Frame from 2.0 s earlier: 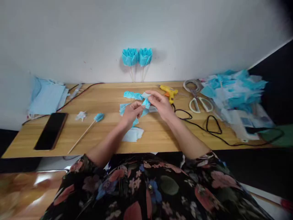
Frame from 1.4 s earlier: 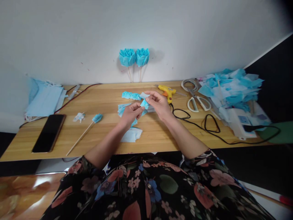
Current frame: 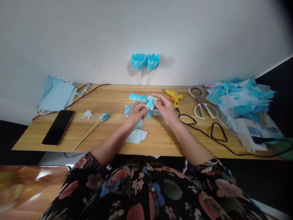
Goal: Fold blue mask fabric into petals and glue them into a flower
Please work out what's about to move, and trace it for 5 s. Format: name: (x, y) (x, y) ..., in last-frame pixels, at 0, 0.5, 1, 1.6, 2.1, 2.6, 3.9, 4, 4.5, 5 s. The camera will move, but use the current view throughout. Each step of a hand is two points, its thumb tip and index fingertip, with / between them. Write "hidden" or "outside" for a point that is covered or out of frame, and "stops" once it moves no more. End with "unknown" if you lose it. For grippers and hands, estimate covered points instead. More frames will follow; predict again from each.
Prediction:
folded blue fabric petal: (150, 105) (149, 102) (149, 102) (150, 102) (150, 102) (160, 95) (153, 103) (150, 107) (146, 119) (146, 119)
left hand: (151, 107)/(146, 112) (149, 105)/(144, 110) (150, 105)/(145, 111) (149, 106)/(144, 111) (148, 106)/(144, 110) (138, 97)/(139, 100) (139, 99)/(143, 98) (138, 97)/(142, 96) (134, 97)/(138, 95) (135, 100)/(138, 99)
right hand: (152, 101)/(151, 95) (156, 98)/(151, 96) (151, 103)/(150, 97) (149, 105)/(149, 96) (156, 97)/(152, 94) (163, 94)/(161, 90) (155, 98)/(153, 96) (152, 101)/(149, 100) (169, 92)/(165, 95) (170, 102)/(172, 101)

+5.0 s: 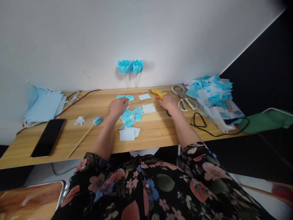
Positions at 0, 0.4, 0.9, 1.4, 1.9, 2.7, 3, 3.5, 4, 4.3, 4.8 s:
ruffled strip of blue petals: (126, 97) (126, 97) (127, 98) (141, 94) (146, 90) (132, 90) (118, 89) (112, 88) (115, 89) stops
yellow hot glue gun: (159, 94) (165, 84) (168, 84) (175, 86) (164, 82) (147, 79) (149, 87) (140, 94) (140, 96) stops
left hand: (126, 102)/(128, 101) (116, 98)/(119, 101) (116, 98)/(116, 98) (129, 90)/(128, 90) (130, 80)/(133, 80) (135, 90)/(134, 95) (124, 89)/(125, 94) (119, 90)/(121, 97) (121, 91)/(123, 97) (122, 91)/(123, 98) (123, 92)/(125, 99)
right hand: (158, 100)/(160, 100) (165, 91)/(165, 90) (154, 95)/(155, 93) (155, 96)/(152, 97) (149, 94)/(144, 91) (139, 92)/(136, 87) (144, 97)/(144, 94) (143, 100)/(141, 103) (142, 102)/(142, 106) stops

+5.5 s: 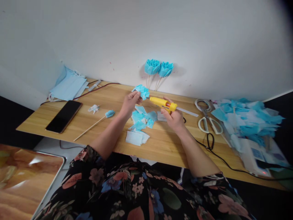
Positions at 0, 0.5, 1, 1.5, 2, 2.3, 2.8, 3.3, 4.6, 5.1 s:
folded blue fabric petal: (150, 123) (150, 123) (150, 123) (150, 123) (150, 123) (150, 123) (150, 123) (150, 122) (152, 107) (153, 105)
ruffled strip of blue petals: (142, 92) (142, 92) (142, 91) (141, 90) (140, 89) (139, 89) (137, 87) (138, 87) (148, 94) (150, 97)
yellow hot glue gun: (163, 104) (165, 103) (165, 102) (187, 101) (185, 102) (183, 103) stops
left hand: (142, 91)/(141, 98) (143, 91)/(142, 98) (143, 90)/(141, 97) (141, 88)/(140, 93) (139, 87)/(138, 93) (139, 86)/(138, 93) (136, 83)/(136, 91) (136, 84)/(137, 91) (147, 96)/(147, 102) (149, 98)/(148, 104)
right hand: (161, 108)/(158, 105) (162, 107)/(160, 100) (162, 106)/(160, 103) (189, 96)/(185, 103) (182, 100)/(184, 104) (189, 102)/(186, 107) (158, 108)/(155, 109) (154, 118)/(151, 119) (157, 106)/(158, 102) (158, 105)/(162, 95)

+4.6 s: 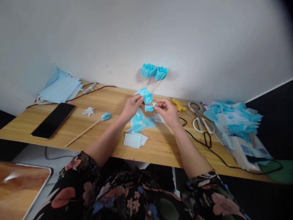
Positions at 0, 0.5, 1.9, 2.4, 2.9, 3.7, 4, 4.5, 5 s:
ruffled strip of blue petals: (145, 95) (148, 98) (149, 99) (147, 97) (150, 99) (151, 101) stops
left hand: (144, 97)/(144, 103) (147, 99)/(145, 105) (153, 105)/(149, 105) (147, 103)/(149, 99) (150, 105)/(151, 104) (150, 107)/(153, 104) (149, 105)/(151, 102) (150, 105)/(153, 101) (149, 108)/(151, 103)
right hand: (154, 108)/(155, 103) (155, 106)/(159, 96) (155, 106)/(158, 94) (160, 101)/(159, 93) (150, 107)/(152, 94) (150, 108)/(151, 97) (152, 107)/(152, 96) (153, 106)/(153, 98) (152, 108)/(152, 99)

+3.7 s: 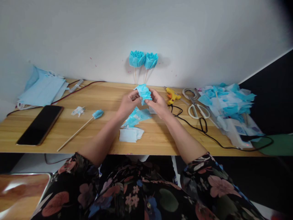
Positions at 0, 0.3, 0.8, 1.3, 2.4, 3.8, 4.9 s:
right hand: (143, 100)/(143, 88) (145, 98)/(144, 87) (146, 98)/(145, 89) (145, 99)/(144, 90) (148, 95)/(145, 89) (145, 100)/(144, 90) (147, 98)/(144, 91)

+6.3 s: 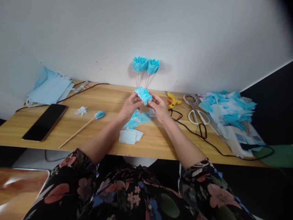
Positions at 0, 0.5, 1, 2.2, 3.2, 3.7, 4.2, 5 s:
folded blue fabric petal: (147, 100) (147, 99) (148, 99) (137, 91) (136, 89) (138, 90) (138, 89) (141, 92)
ruffled strip of blue petals: (143, 95) (142, 94) (144, 94) (131, 87) (130, 85) (133, 86) (132, 85) (135, 88)
pale blue-edged fabric rectangle: hidden hidden hidden (152, 100) (152, 104) (153, 109) (156, 102) (148, 137)
white fabric square: (152, 113) (152, 113) (152, 113) (152, 113) (152, 113) (151, 115) (158, 109) (157, 139)
left hand: (146, 103)/(143, 98) (145, 102)/(143, 98) (146, 103)/(143, 98) (134, 93)/(128, 93) (134, 92)/(128, 91) (136, 93)/(132, 91) (136, 92)/(132, 90) (138, 94)/(134, 91)
right hand: (146, 101)/(146, 93) (148, 100)/(145, 95) (148, 100)/(145, 93) (159, 92)/(156, 90) (154, 110)/(150, 106) (159, 116)/(157, 113) (163, 103)/(160, 97) (163, 116)/(160, 111)

